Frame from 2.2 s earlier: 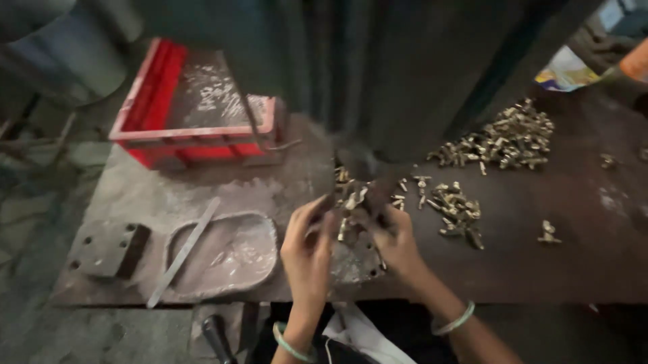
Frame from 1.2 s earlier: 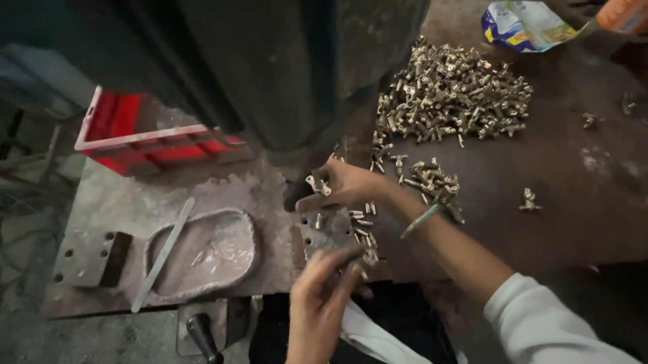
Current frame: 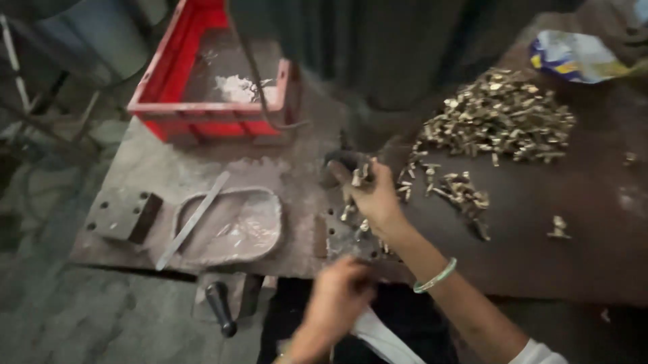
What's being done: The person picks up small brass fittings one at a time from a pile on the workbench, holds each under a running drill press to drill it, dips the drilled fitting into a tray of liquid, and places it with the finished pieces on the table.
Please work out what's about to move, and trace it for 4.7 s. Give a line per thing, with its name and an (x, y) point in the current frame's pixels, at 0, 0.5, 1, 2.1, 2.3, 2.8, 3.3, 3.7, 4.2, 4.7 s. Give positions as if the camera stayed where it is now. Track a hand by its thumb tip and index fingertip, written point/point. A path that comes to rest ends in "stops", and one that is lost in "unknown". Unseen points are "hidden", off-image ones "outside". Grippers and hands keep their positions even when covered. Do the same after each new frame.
small brass valve fitting: (361, 176) (358, 170) (358, 167) (361, 176) (361, 174) (374, 201) hidden hidden hidden hidden
small brass valve fitting: (362, 230) (362, 230) (362, 230) (362, 230) (362, 230) (362, 230) (362, 230) (346, 217) (369, 176) (357, 179)
small brass plug pin: hidden (268, 222) (339, 236) hidden hidden hidden hidden hidden hidden hidden
left hand: (369, 284)/(377, 269) (266, 224)/(267, 217) (332, 249)/(329, 240) (330, 221)/(328, 210) (317, 231)/(311, 213) (338, 200)/(345, 175) (297, 262)/(302, 247) (353, 226)/(344, 206) (333, 214)/(321, 188) (368, 262)/(367, 240)
right hand: (331, 172)/(336, 163) (334, 158)/(337, 160) (333, 162)/(333, 158) (334, 166)/(337, 174) (335, 165)/(331, 162) (364, 199)/(368, 186) (381, 277)/(378, 258) (367, 228)/(368, 214) (346, 173)/(358, 171) (337, 179)/(342, 173)

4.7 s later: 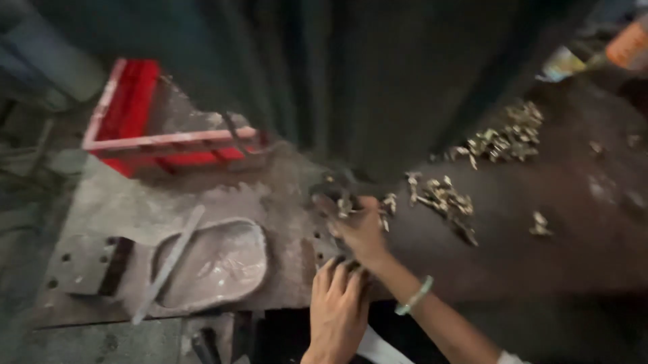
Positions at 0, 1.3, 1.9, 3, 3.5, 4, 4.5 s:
small brass plug pin: hidden hidden hidden (304, 275) (341, 272) hidden hidden
left hand: (366, 295)/(363, 272) (341, 292)/(357, 265) (393, 251)/(392, 245) (297, 287)/(296, 279) (338, 281)/(331, 274) (348, 266)/(342, 239) (325, 265)/(320, 248)
right hand: (326, 212)/(331, 205) (316, 226)/(327, 225) (313, 218)/(331, 221) (318, 202)/(318, 204) (319, 202)/(322, 208) (320, 195)/(325, 203) (321, 197)/(325, 204)

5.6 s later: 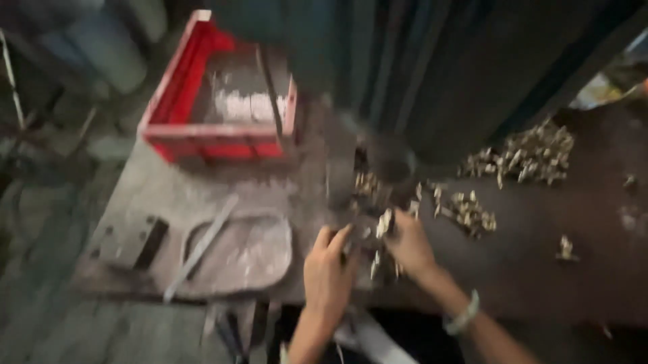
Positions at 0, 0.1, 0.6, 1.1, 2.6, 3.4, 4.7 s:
small brass valve fitting: (384, 223) (369, 232) hidden hidden hidden hidden hidden
small brass valve fitting: (376, 265) (376, 265) (376, 265) (385, 203) (384, 212) (396, 205) (396, 184)
left hand: (352, 249)/(353, 229) (361, 253)/(355, 234) (318, 251)/(315, 231) (372, 243)/(348, 207) (374, 287)/(387, 262) (410, 324)/(422, 310) (372, 280)/(386, 257)
right hand: (377, 227)/(377, 220) (380, 246)/(377, 231) (392, 275)/(384, 260) (358, 203)/(359, 204) (346, 212)/(351, 214) (358, 189)/(358, 189) (347, 210)/(352, 203)

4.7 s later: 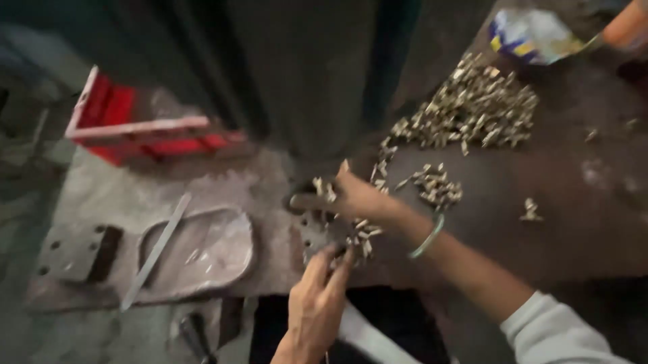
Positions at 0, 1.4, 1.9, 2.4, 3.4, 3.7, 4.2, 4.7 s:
small brass valve fitting: (324, 189) (324, 201) (330, 198) (332, 198) (333, 197) (342, 228) (345, 256) hidden
small brass plug pin: (349, 248) (239, 262) (318, 267) hidden hidden hidden hidden hidden
left hand: (333, 281)/(344, 256) (230, 270)/(229, 262) (316, 282)/(311, 272) (320, 257)/(316, 247) (299, 254)/(288, 230) (308, 257)/(306, 235) (336, 277)/(328, 255) (281, 216)/(287, 199)
right hand: (292, 216)/(301, 206) (295, 196)/(298, 203) (300, 196)/(303, 202) (301, 196)/(304, 197) (321, 217)/(321, 212) (347, 243)/(352, 215) (357, 272)/(355, 246) (396, 312)/(397, 285)

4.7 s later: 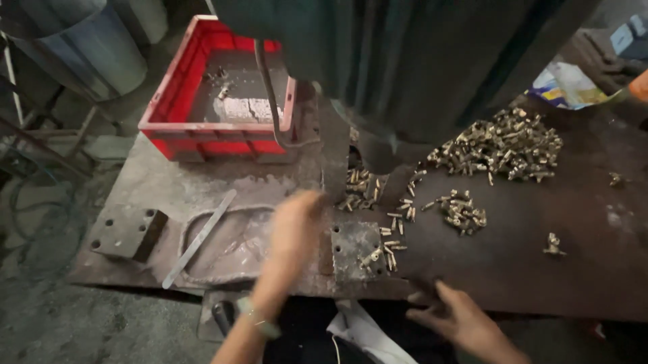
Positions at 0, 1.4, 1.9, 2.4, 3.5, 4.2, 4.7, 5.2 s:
bunch of brass fittings: (522, 160) (522, 160) (522, 160) (494, 156) (452, 222) (444, 214) (429, 220) (436, 231)
left hand: (315, 212)/(322, 197) (339, 320)/(338, 302) unknown
right hand: (415, 318)/(416, 293) (433, 201)/(438, 188) (548, 148)/(562, 155) (490, 161)/(511, 160) (509, 173)/(499, 174) (426, 172)/(445, 159) (419, 172)/(426, 172) (427, 208)/(426, 191)

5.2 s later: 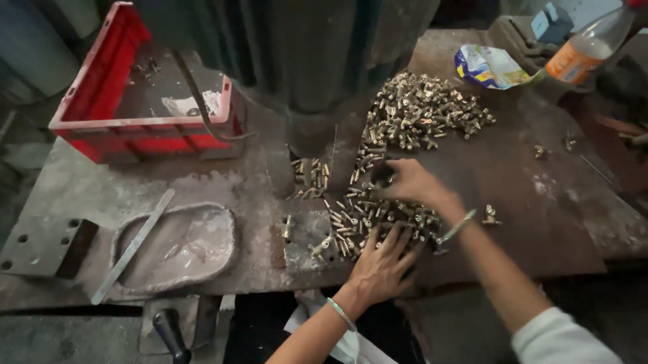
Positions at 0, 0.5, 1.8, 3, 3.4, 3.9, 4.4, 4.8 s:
bunch of brass fittings: (390, 214) (391, 201) (392, 196) (387, 199) stops
left hand: (416, 275)/(421, 243) (413, 274)/(416, 243) (406, 273)/(407, 234) (287, 278)/(273, 269) (292, 282)/(277, 269) (291, 301)/(281, 285) (250, 289)/(244, 280) (255, 283)/(252, 269)
right hand: (378, 192)/(377, 176) (415, 168)/(416, 158) (482, 208)/(495, 213) (381, 286)/(389, 278) (380, 284)/(385, 272) (385, 277)/(386, 269) (382, 270)/(383, 262) (430, 264)/(429, 256)

